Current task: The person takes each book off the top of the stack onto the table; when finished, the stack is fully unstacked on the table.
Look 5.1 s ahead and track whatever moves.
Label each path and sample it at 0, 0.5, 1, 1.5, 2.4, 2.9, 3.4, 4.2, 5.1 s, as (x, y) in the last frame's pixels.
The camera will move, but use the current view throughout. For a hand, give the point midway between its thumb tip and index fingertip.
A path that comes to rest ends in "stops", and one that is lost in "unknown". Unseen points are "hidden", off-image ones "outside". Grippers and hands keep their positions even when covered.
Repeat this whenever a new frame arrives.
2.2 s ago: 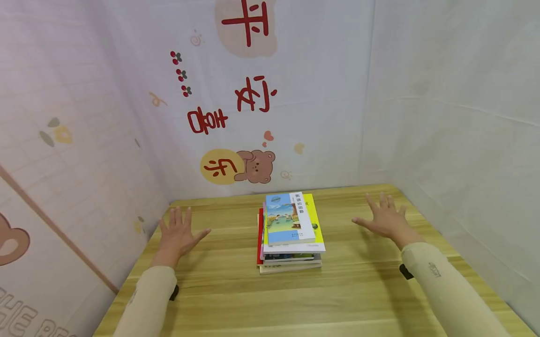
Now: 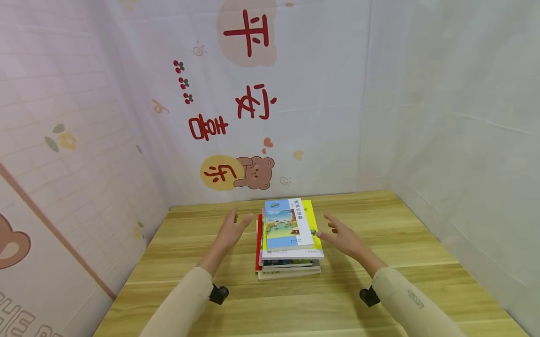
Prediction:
light blue book: (288, 224) (288, 224) (288, 224) (288, 223) (285, 223) (283, 224) (275, 224) (250, 215) (207, 207)
left hand: (243, 212) (254, 223) (264, 231) (271, 234) (268, 238) (264, 239) (256, 238) (229, 231) (186, 221)
right hand: (322, 225) (316, 234) (314, 241) stops

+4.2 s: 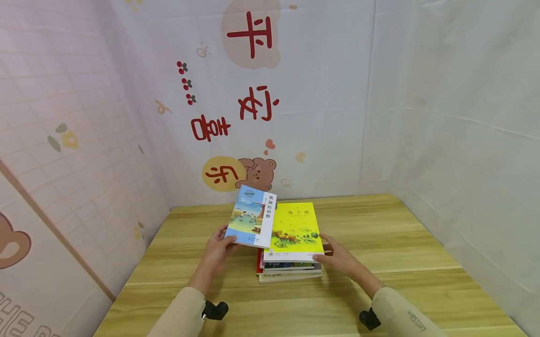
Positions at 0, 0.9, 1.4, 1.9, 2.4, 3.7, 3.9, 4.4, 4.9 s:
light blue book: (251, 216) (209, 208) (191, 216) (186, 222) (184, 227) (181, 230) stops
left hand: (231, 232) (187, 222) (169, 228) (164, 231) (157, 224) (206, 216) (218, 217) (248, 230) (262, 243)

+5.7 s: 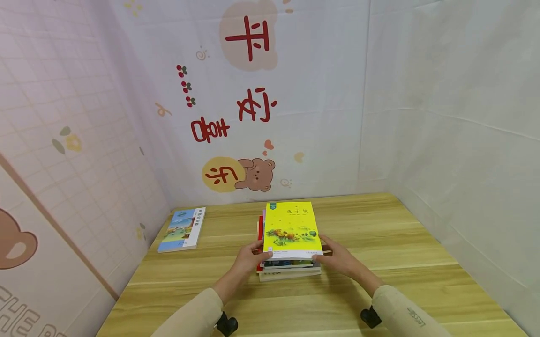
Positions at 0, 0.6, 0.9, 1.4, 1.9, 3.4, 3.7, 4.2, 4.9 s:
yellow book: (292, 228) (287, 228) (282, 229) (276, 231) (277, 231) (243, 210) (233, 208) (229, 212) (228, 219)
left hand: (268, 248) (264, 248) (257, 247) (250, 249) (251, 248) (216, 229) (207, 225) (204, 225) (204, 233)

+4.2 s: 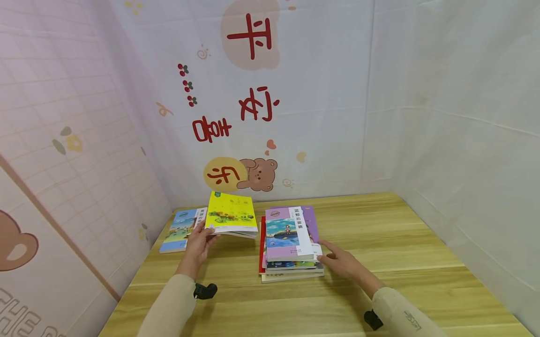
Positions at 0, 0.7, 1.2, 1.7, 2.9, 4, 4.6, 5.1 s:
yellow book: (231, 213) (231, 220) stops
left hand: (206, 226) (206, 234) (206, 229) (224, 224) (259, 240) (271, 249) stops

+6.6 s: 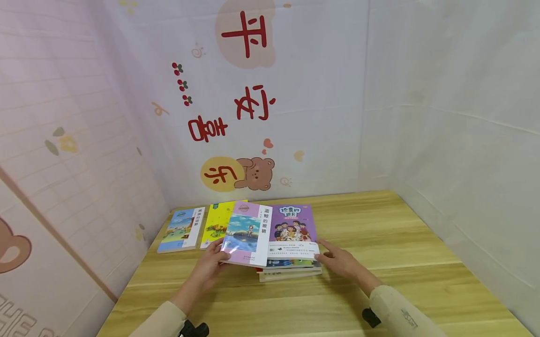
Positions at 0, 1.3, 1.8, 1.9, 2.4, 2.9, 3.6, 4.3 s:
pink book with whale cover: (246, 234) (189, 255) (166, 273) (164, 274) (160, 279) stops
left hand: (226, 248) (163, 275) (137, 292) (135, 295) (129, 301) (131, 299) (157, 266) (224, 242)

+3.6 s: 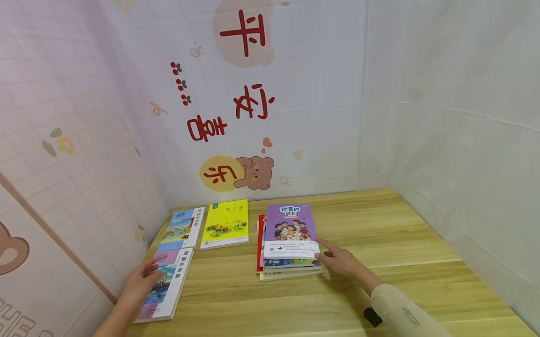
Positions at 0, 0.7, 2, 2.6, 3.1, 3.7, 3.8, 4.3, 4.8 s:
purple book with cartoon family: (291, 231) (291, 231) (289, 231) (287, 232) (276, 235) (270, 238) (268, 239) (264, 241) (256, 242)
left hand: (156, 266) (224, 242) (266, 245) (266, 248) (253, 251) (246, 256) (245, 257) (239, 258) (230, 257)

